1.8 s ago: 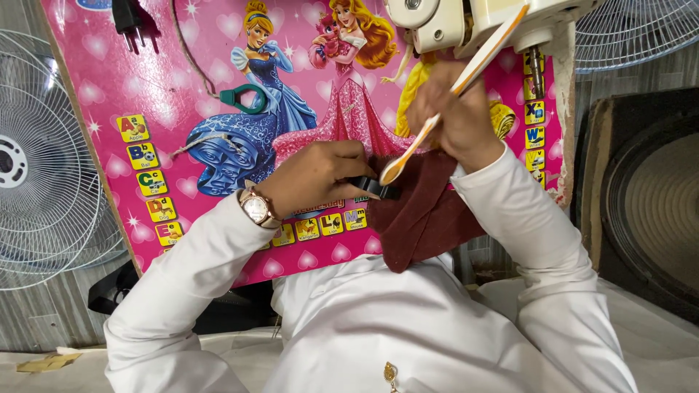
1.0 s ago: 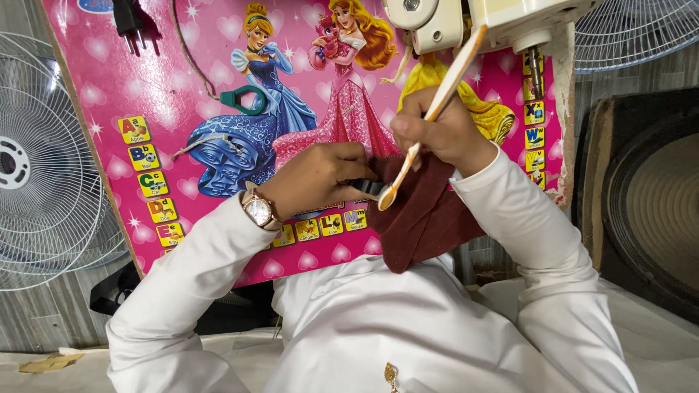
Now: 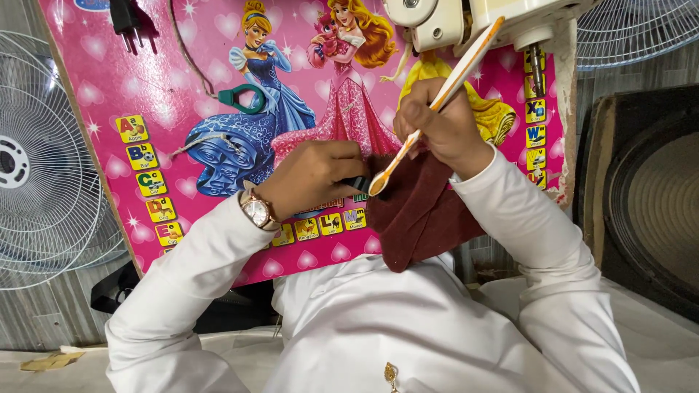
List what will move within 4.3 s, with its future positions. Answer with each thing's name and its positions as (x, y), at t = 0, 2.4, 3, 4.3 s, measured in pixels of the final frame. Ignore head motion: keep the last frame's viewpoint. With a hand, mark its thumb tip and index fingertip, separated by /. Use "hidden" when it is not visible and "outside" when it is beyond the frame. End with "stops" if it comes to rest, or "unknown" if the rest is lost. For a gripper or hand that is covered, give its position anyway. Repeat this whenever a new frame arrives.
white and orange toothbrush: (437, 106) hidden hidden (419, 104)
right hand: (408, 101)/(415, 128) outside outside (406, 94)/(408, 116)

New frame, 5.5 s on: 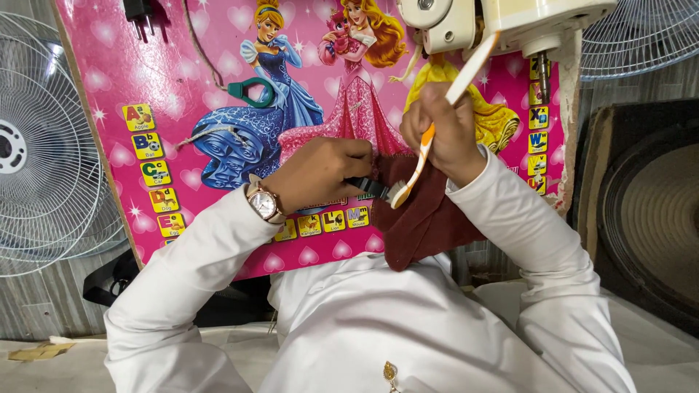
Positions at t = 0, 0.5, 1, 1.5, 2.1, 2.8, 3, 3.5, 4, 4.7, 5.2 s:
white and orange toothbrush: (441, 115) (468, 103) (458, 102) (465, 99) (447, 108) (446, 111) (442, 112) (457, 113) (481, 98) (448, 114) (447, 116)
black plastic ring nut: (370, 187) (371, 186) (356, 171) (373, 168) (369, 170) (371, 169) (374, 171) (376, 176) stops
left hand: (359, 190)/(369, 173) (357, 189)/(368, 176) (354, 186)/(362, 167) (365, 178)/(363, 163) (362, 165)/(375, 150) (359, 166)/(374, 148) (361, 166)/(376, 148) (363, 167)/(376, 148) (364, 173)/(381, 149) (367, 166)/(380, 152) (368, 164)/(382, 149)
right hand: (428, 89)/(425, 129) (483, 84)/(458, 107) (473, 86)/(446, 97) (484, 82)/(451, 108) (443, 87)/(432, 114) (433, 85)/(428, 124) (429, 90)/(426, 128) (438, 90)/(438, 130) (483, 82)/(464, 105) (419, 109)/(430, 124) (417, 104)/(435, 127)

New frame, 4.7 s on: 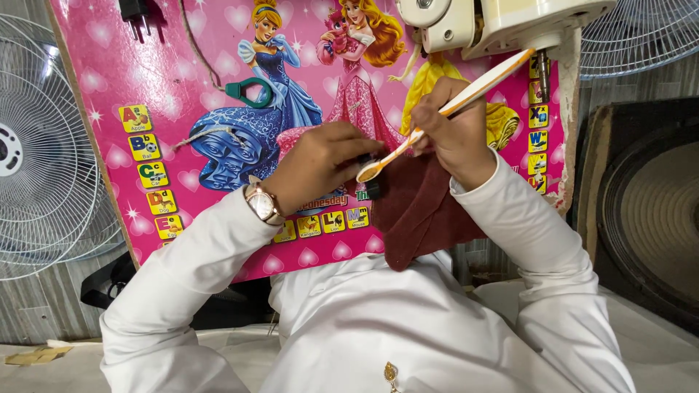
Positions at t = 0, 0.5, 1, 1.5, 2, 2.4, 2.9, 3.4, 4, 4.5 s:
white and orange toothbrush: (446, 112) (445, 114) (455, 115) (474, 120) (457, 145) (453, 142) (448, 123) (464, 106) (458, 102) (460, 118)
right hand: (417, 107)/(429, 123) (415, 103)/(433, 125) (418, 114)/(436, 135) (433, 133)/(448, 141) (415, 174)/(434, 167) (410, 168)/(432, 162) (416, 128)/(437, 132) (435, 102)/(453, 112) (438, 90)/(447, 107) (424, 111)/(436, 131)

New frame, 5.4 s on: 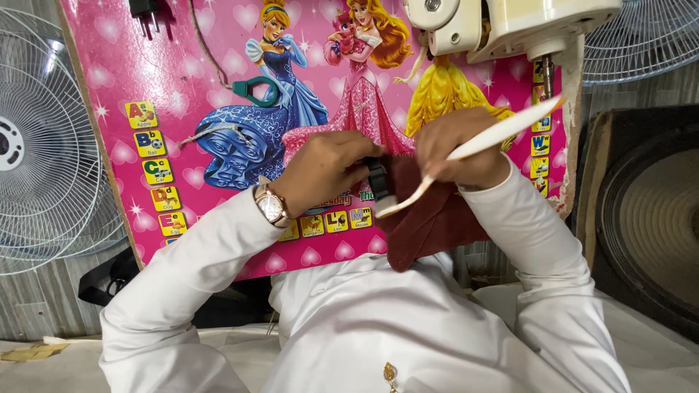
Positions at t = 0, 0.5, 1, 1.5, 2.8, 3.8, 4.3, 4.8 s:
white and orange toothbrush: (464, 150) (461, 146) (467, 113) (454, 119) (470, 110) (479, 123) (487, 118) (478, 107)
left hand: (365, 170)/(376, 156) (366, 170)/(378, 156) (365, 173)/(378, 157) (364, 175)/(380, 155) (373, 154)/(374, 155) (371, 158)/(374, 155) (368, 163)/(378, 152) (369, 164)/(378, 154)
right hand: (432, 167)/(441, 169) (424, 167)/(437, 168) (439, 108)/(444, 127) (428, 115)/(443, 130) (438, 99)/(460, 117) (436, 131)/(467, 136) (451, 128)/(473, 127) (445, 108)/(470, 108)

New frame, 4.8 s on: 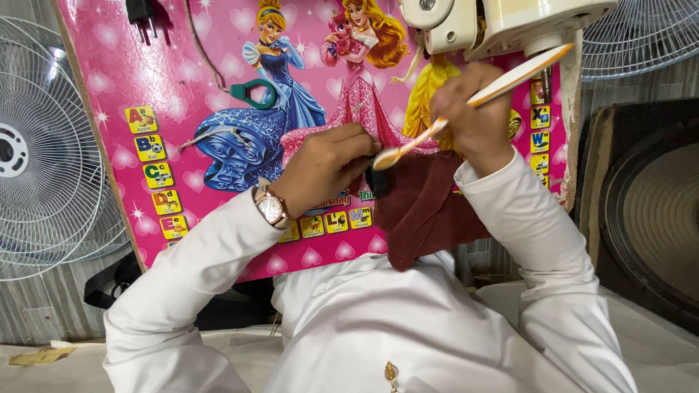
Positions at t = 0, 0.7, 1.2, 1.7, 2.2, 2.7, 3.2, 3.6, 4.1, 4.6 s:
white and orange toothbrush: (472, 104) (469, 90) (449, 111) (458, 104) (449, 102) (456, 116) (482, 111) (486, 93) (473, 93) (464, 106)
left hand: (365, 164)/(374, 154) (361, 158)/(367, 139) (366, 155)/(366, 150) (366, 161)/(369, 152) (364, 163)/(368, 153) (368, 155)/(367, 159) (369, 155)/(369, 158) (364, 165)/(370, 151) (359, 157)/(365, 139) (368, 163)/(371, 152)
right hand: (439, 106)/(465, 105) (462, 65)/(457, 85) (418, 111)/(445, 116) (426, 104)/(454, 111) (427, 93)/(446, 102) (422, 113)/(447, 124) (439, 115)/(464, 129) (459, 86)/(482, 98) (461, 71)/(464, 92) (432, 103)/(454, 112)

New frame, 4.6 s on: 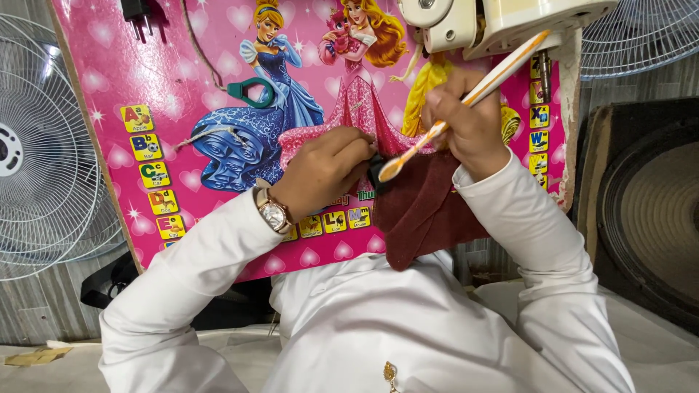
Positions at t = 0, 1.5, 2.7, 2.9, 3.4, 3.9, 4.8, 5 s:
white and orange toothbrush: (464, 105) (475, 101) (480, 103) (518, 107) (494, 92) (423, 102) (427, 125) (425, 132)
black plastic ring nut: (378, 171) (368, 169) (336, 125) (350, 113) (341, 134) (362, 160) (362, 181) (364, 182)
left hand: (368, 162)/(371, 151) (362, 162)/(376, 138) (325, 119)/(350, 93) (313, 106)/(356, 98) (320, 119)/(360, 98) (328, 120)/(388, 152) (352, 136)/(395, 174) (355, 135)/(392, 173)
right hand: (433, 102)/(455, 111) (466, 85)/(469, 100) (469, 91)/(465, 94) (555, 63)/(525, 100) (457, 125)/(449, 112) (407, 117)/(393, 122) (401, 152)/(395, 156) (399, 158)/(396, 161)

